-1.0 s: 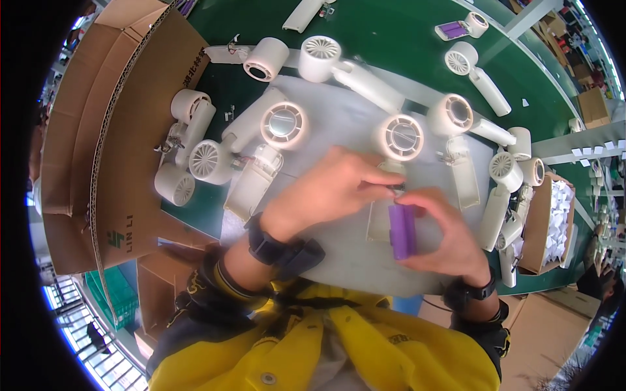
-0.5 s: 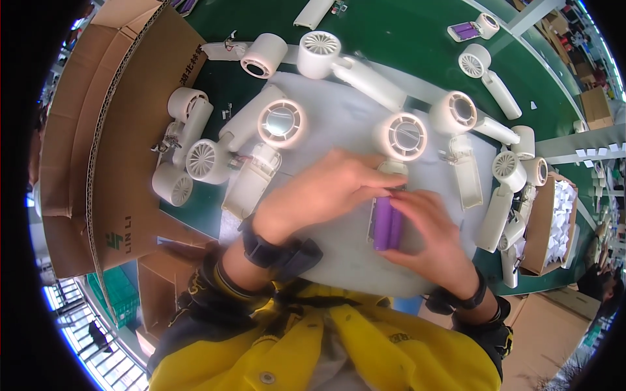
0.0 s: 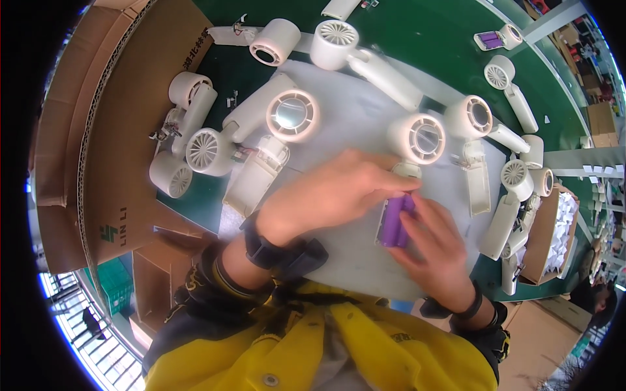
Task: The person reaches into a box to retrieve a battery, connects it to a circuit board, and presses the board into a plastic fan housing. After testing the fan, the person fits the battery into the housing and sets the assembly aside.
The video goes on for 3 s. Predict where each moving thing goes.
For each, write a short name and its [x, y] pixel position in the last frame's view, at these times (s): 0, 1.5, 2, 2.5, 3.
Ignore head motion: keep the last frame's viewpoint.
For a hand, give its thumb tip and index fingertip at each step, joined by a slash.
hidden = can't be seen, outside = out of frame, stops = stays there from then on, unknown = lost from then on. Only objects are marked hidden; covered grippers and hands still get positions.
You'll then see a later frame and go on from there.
purple battery pack: [396, 221] [409, 213] [421, 211] hidden hidden
white handheld fan housing with circuit board: [409, 174] [417, 171] [425, 170] [512, 73] hidden
left hand: [393, 194]/[421, 182] [405, 207]/[427, 175] [418, 211]/[436, 177] [439, 180]/[450, 147] [436, 172]/[444, 156]
right hand: [394, 246]/[402, 217] [404, 239]/[412, 190] [403, 226]/[428, 185] [504, 84]/[506, 75] [439, 41]/[461, 41]

